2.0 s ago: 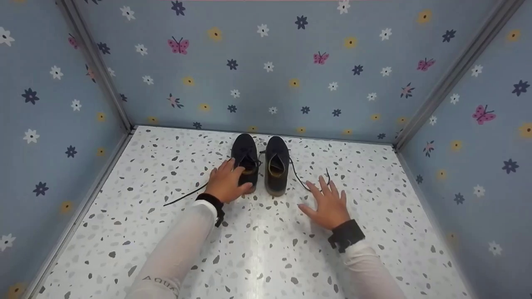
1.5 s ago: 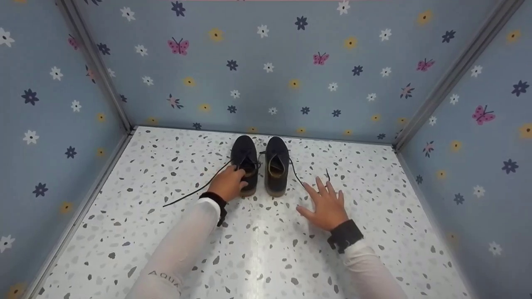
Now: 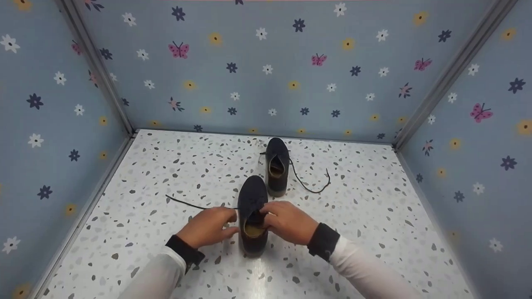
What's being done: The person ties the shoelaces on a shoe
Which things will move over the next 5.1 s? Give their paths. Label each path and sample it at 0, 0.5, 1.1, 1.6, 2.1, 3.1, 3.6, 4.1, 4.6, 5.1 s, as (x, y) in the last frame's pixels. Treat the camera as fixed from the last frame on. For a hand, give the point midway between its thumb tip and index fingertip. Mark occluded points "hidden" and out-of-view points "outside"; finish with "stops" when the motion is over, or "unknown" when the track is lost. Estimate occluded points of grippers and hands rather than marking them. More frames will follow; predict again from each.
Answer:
black shoelace: (248, 208) (253, 205) (254, 201) (254, 201) (254, 201) (254, 201) (253, 201) (254, 201) (256, 195) (265, 186)
left hand: (233, 224) (231, 212) (219, 182) (232, 200) (235, 198) (229, 175) (239, 174) (241, 172) (253, 168) (261, 180)
right hand: (260, 221) (278, 194) (290, 185) (287, 187) (285, 188) (289, 185) (292, 178) (294, 173) (285, 156) (269, 150)

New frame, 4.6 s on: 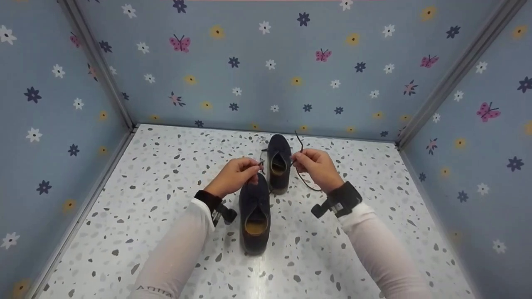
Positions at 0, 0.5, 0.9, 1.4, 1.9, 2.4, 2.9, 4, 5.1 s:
black shoelace: (258, 193) (267, 184) (270, 184) (268, 184) (267, 184) (267, 186) (266, 181) (256, 194) (252, 201)
left hand: (255, 165) (263, 178) (263, 183) (257, 181) (256, 180) (255, 180) (254, 177) (239, 197) (240, 203)
right hand: (288, 154) (271, 147) (267, 148) (278, 161) (271, 185) (265, 190) (273, 182) (269, 190) (252, 194)

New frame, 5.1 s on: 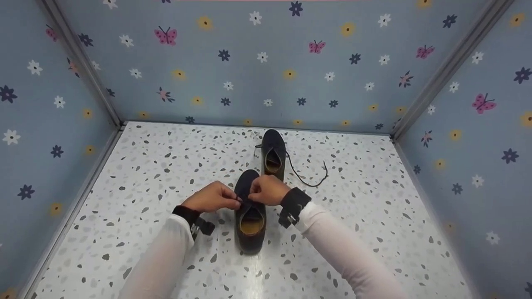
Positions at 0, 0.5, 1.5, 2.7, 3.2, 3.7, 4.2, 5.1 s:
left hand: (234, 202) (234, 188) (213, 173) (179, 202) (188, 201) (203, 208) (227, 202) (234, 185)
right hand: (246, 193) (260, 180) (312, 168) (342, 186) (330, 184) (325, 184) (325, 184) (322, 166)

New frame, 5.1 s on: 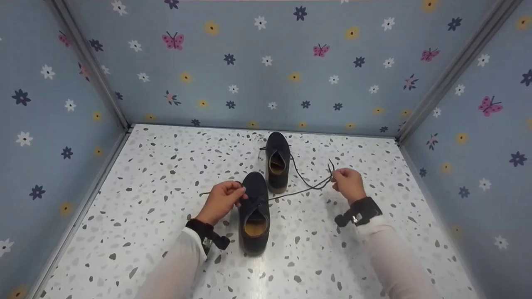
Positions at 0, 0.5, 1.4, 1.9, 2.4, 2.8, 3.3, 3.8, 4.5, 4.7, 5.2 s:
left hand: (239, 186) (249, 195) (250, 196) (251, 196) (252, 196) (253, 196) (232, 181) (231, 179) (213, 179) (203, 182) (188, 173)
right hand: (326, 169) (278, 144) (263, 161) (256, 188) (252, 191) (253, 192) (256, 190) (256, 192) (260, 190) (261, 187) (263, 185)

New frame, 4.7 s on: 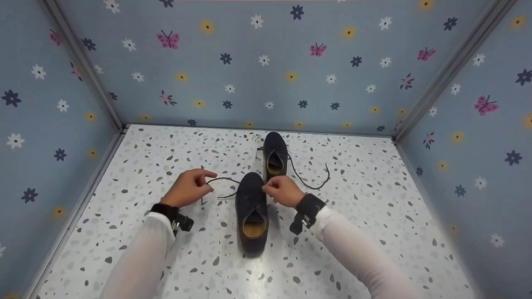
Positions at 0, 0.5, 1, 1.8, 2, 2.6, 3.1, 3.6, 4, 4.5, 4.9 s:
black shoelace: (252, 192) (251, 192) (251, 191) (259, 201) (259, 200) (255, 191) (255, 192) (255, 195) (250, 198) stops
left hand: (200, 183) (184, 175) (198, 165) (258, 228) (247, 209) (246, 179) (249, 185) (245, 180) (244, 180) (236, 179) (230, 185)
right hand: (259, 187) (260, 185) (255, 185) (258, 179) (258, 180) (255, 180) (254, 181) (257, 188) (247, 201) (253, 199) (249, 195)

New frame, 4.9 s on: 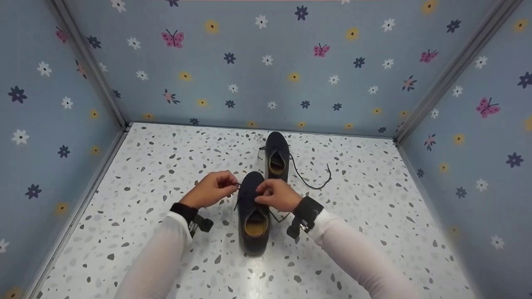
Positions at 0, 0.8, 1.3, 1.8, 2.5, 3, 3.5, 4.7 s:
left hand: (232, 184) (230, 214) (230, 215) (241, 191) (241, 198) (243, 196) (244, 197) (240, 199)

